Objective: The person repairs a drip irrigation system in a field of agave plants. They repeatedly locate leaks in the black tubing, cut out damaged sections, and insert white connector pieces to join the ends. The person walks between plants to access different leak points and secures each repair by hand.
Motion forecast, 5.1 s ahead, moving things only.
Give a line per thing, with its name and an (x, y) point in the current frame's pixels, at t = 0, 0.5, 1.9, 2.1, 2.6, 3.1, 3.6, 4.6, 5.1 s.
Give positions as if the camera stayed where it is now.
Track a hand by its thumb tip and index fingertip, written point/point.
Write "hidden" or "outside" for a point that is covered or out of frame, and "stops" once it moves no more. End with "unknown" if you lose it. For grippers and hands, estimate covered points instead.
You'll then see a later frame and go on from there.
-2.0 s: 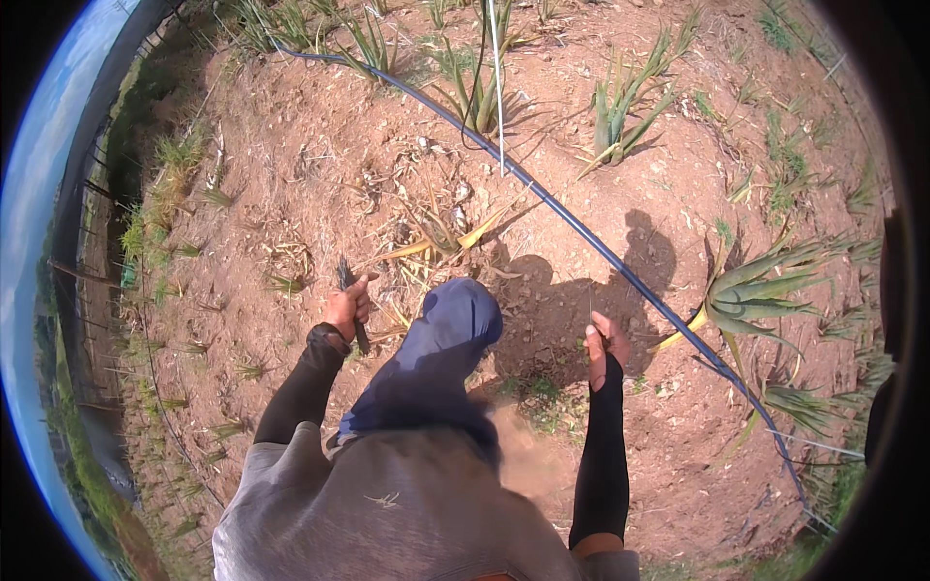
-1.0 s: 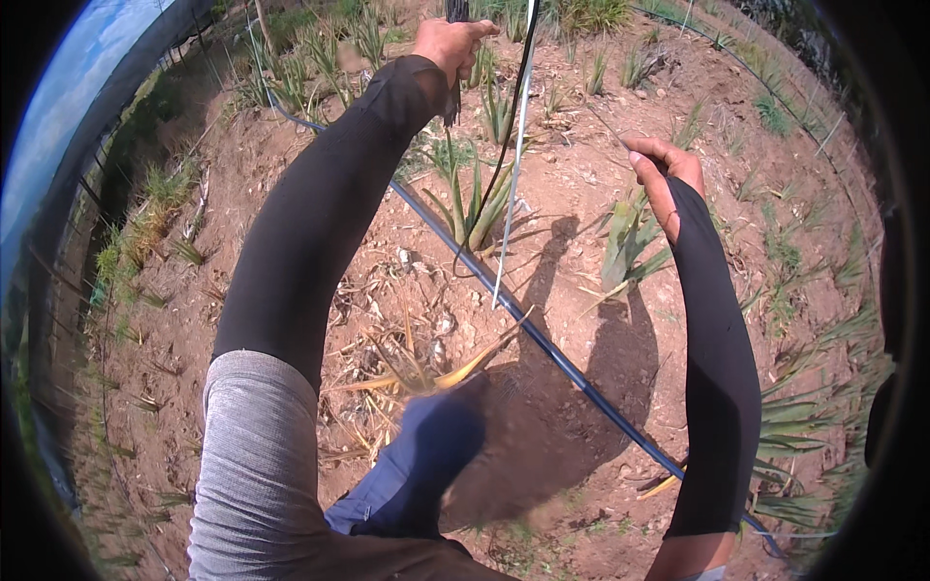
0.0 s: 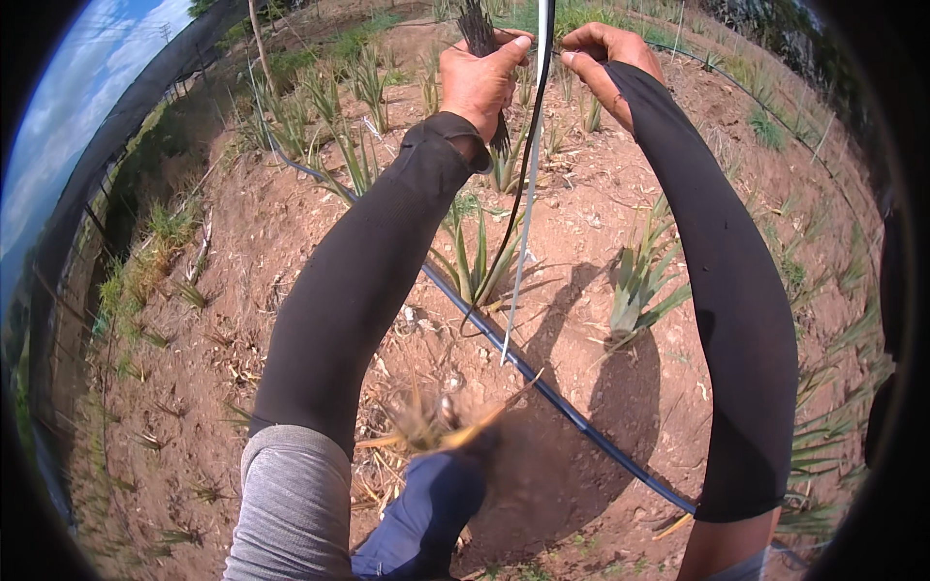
bundle of black wire ties: (485, 65) (514, 66) (495, 92) (502, 104) (510, 83) (519, 61) (520, 67) (527, 113) (516, 120)
left hand: (525, 46)/(524, 42) (538, 54)/(531, 50) (509, 39)/(500, 51) (525, 33)/(516, 41) (555, 37)/(545, 41) (552, 69)/(518, 56) (541, 57)/(517, 85) (543, 47)/(561, 54) (538, 42)/(556, 52)
right hand: (564, 52)/(561, 40) (535, 45)/(533, 34) (560, 62)/(556, 62) (569, 68)/(567, 65) (548, 66)/(549, 64) (551, 29)/(539, 29) (602, 55)/(582, 48) (578, 38)/(568, 45) (565, 40)/(541, 43)

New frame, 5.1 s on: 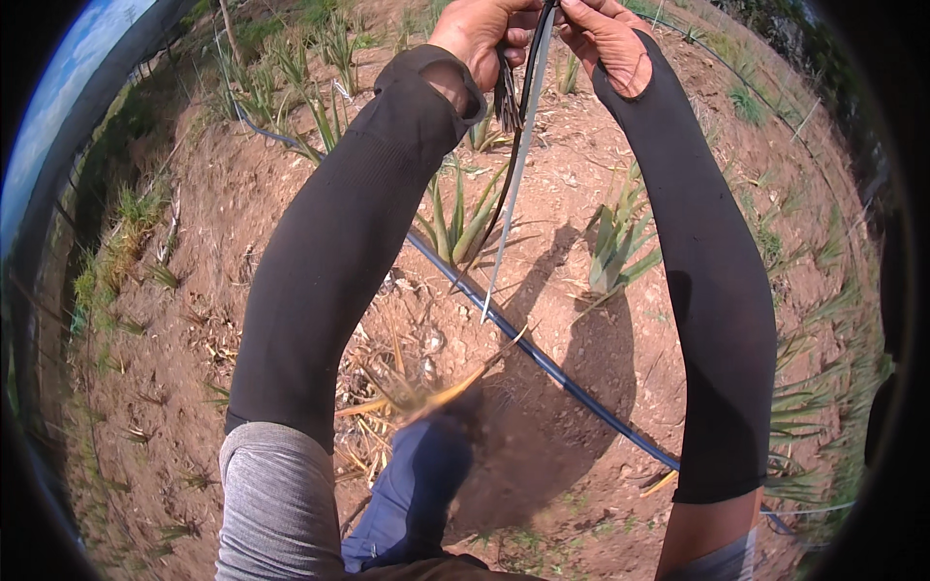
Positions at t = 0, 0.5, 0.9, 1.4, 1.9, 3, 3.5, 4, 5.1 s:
bundle of black wire ties: (506, 70) (502, 71) (508, 68) (504, 73) (499, 69) (503, 70) (512, 75) (515, 79) (528, 87)
left hand: outside/(551, 5) outside/(542, 11) outside/(550, 14) (561, 1)/(547, 18) (547, 0)/(540, 18) (549, 2)/(543, 19) (550, 1)/(547, 21) (550, 0)/(549, 20) (572, 3)/(560, 25)
right hand: outside outside outside outside (591, 1)/outside (591, 5)/outside (583, 2)/outside (575, 7)/(564, 7) (592, 11)/(589, 11)

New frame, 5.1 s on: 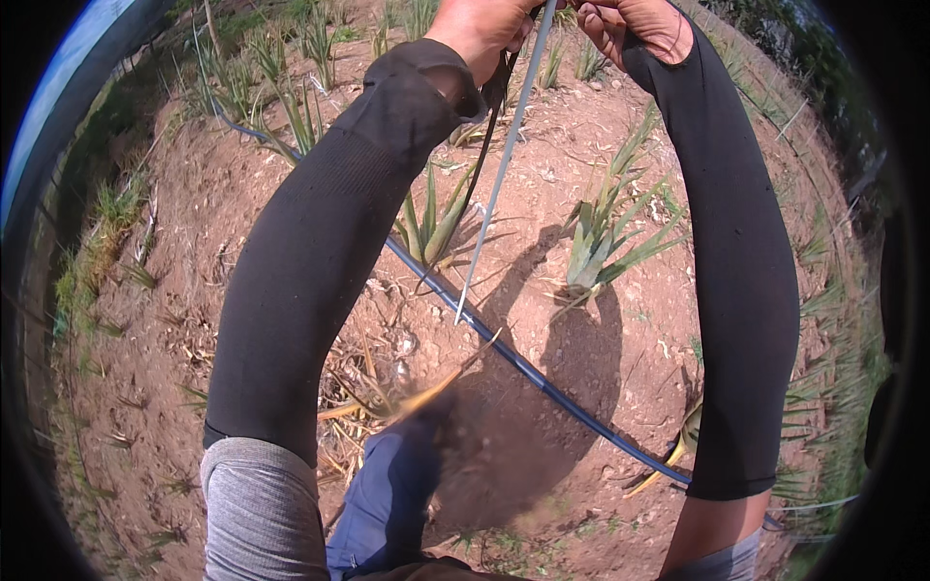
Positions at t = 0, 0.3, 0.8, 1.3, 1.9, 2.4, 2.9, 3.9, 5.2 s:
bundle of black wire ties: (498, 76) (489, 72) (490, 71) (480, 75) (486, 72) (492, 75) (483, 90) outside outside
left hand: outside/(536, 8) outside/(527, 4) outside/(534, 4) outside/(537, 1) outside/(544, 1) outside outside/(504, 8) outside outside
right hand: outside outside outside outside/(568, 1) outside outside/(572, 5) (605, 147)/(595, 144) outside outside

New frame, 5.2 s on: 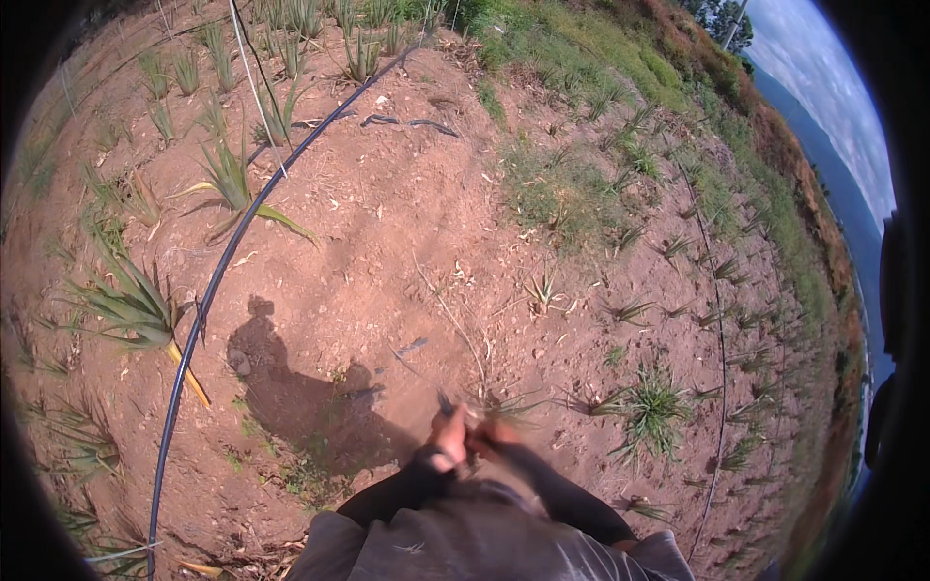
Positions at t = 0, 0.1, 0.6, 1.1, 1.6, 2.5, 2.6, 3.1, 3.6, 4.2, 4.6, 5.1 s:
bundle of black wire ties: (450, 421) (467, 416) (515, 394) (582, 377) (573, 367) (567, 244) (564, 244) (534, 223) (463, 238) (255, 103) (207, 51) (200, 54)
single thin wire tie: hidden hidden hidden hidden (649, 346) hidden hidden hidden (461, 161) (277, 31) (234, 35) (225, 39)
left hand: (466, 404)/(466, 417) (478, 404)/(481, 414) (526, 386)/(523, 392) (588, 366)/(586, 373) (573, 353)/(577, 360) (577, 239)/(569, 246) (574, 237)/(567, 245) (538, 212)/(540, 218) (457, 225)/(461, 225) (259, 91)/(260, 94) (219, 42)/(212, 53) (215, 49)/(204, 63)
right hand: (474, 447)/(477, 443) (487, 442)/(490, 442) (562, 419)/(550, 415) (625, 399)/(619, 402) (656, 354)/(651, 352) (588, 234)/(583, 237) (582, 229)/(577, 233) (539, 200)/(536, 203) (480, 154)/(473, 156) (289, 28)/(280, 31) (246, 28)/(238, 33) (235, 29)/(229, 35)

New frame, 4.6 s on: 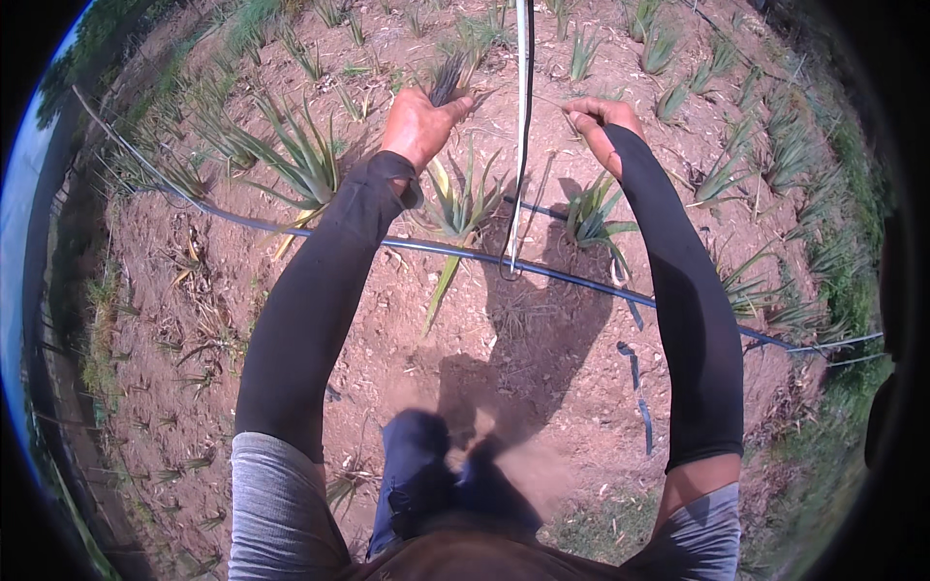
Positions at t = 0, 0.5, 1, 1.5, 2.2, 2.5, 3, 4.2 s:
bundle of black wire ties: (436, 102) (486, 77) (482, 130) (491, 137) (496, 128) (488, 122) (472, 120) (488, 130)
single thin wire tie: (552, 103) (535, 94) (536, 113) (530, 115) (537, 111) (532, 102) (522, 101) (525, 97)
left hand: (469, 104)/(459, 107) (509, 93)/(485, 95) (516, 109)/(523, 115) (522, 114)/(526, 120) (524, 107)/(530, 112) (519, 101)/(524, 108) (505, 95)/(513, 106) (520, 114)/(516, 127)
right hand: (578, 114)/(571, 106) (561, 95)/(557, 93) (554, 113)/(552, 108) (537, 123)/(543, 124) (545, 105)/(540, 111) (545, 101)/(545, 102) (545, 107)/(546, 105) (531, 108)/(535, 84)

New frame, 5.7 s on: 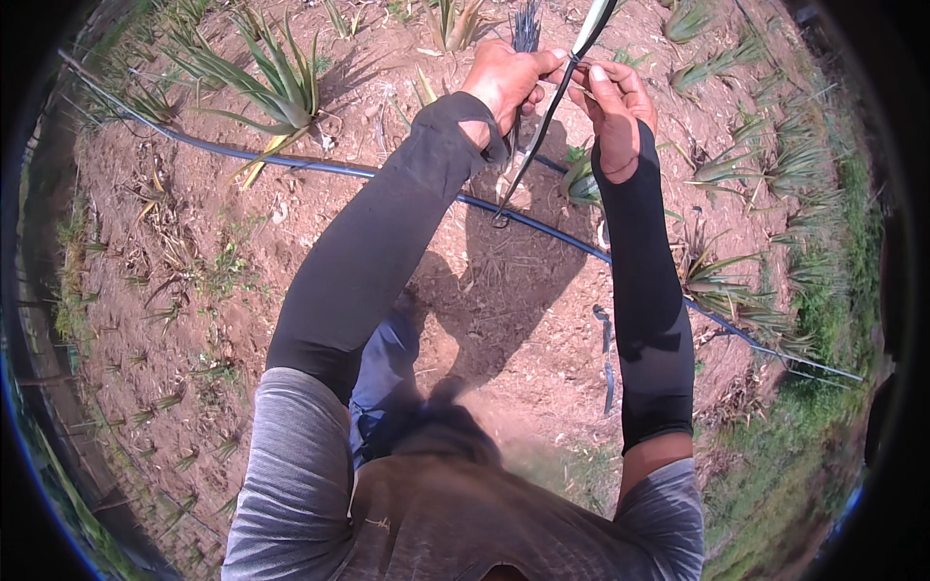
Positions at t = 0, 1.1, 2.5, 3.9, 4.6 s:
bundle of black wire ties: (520, 73) (531, 68) (539, 51) (541, 56) (543, 59)
left hand: (557, 55)/(558, 60) (566, 43)/(569, 48) (571, 56)/(564, 54) (575, 62)/(566, 60) (578, 69)/(571, 61)
right hand: (596, 71)/(592, 66) (596, 60)/(578, 45) (598, 60)/(601, 52) (603, 62)/(592, 52) (593, 66)/(590, 62)

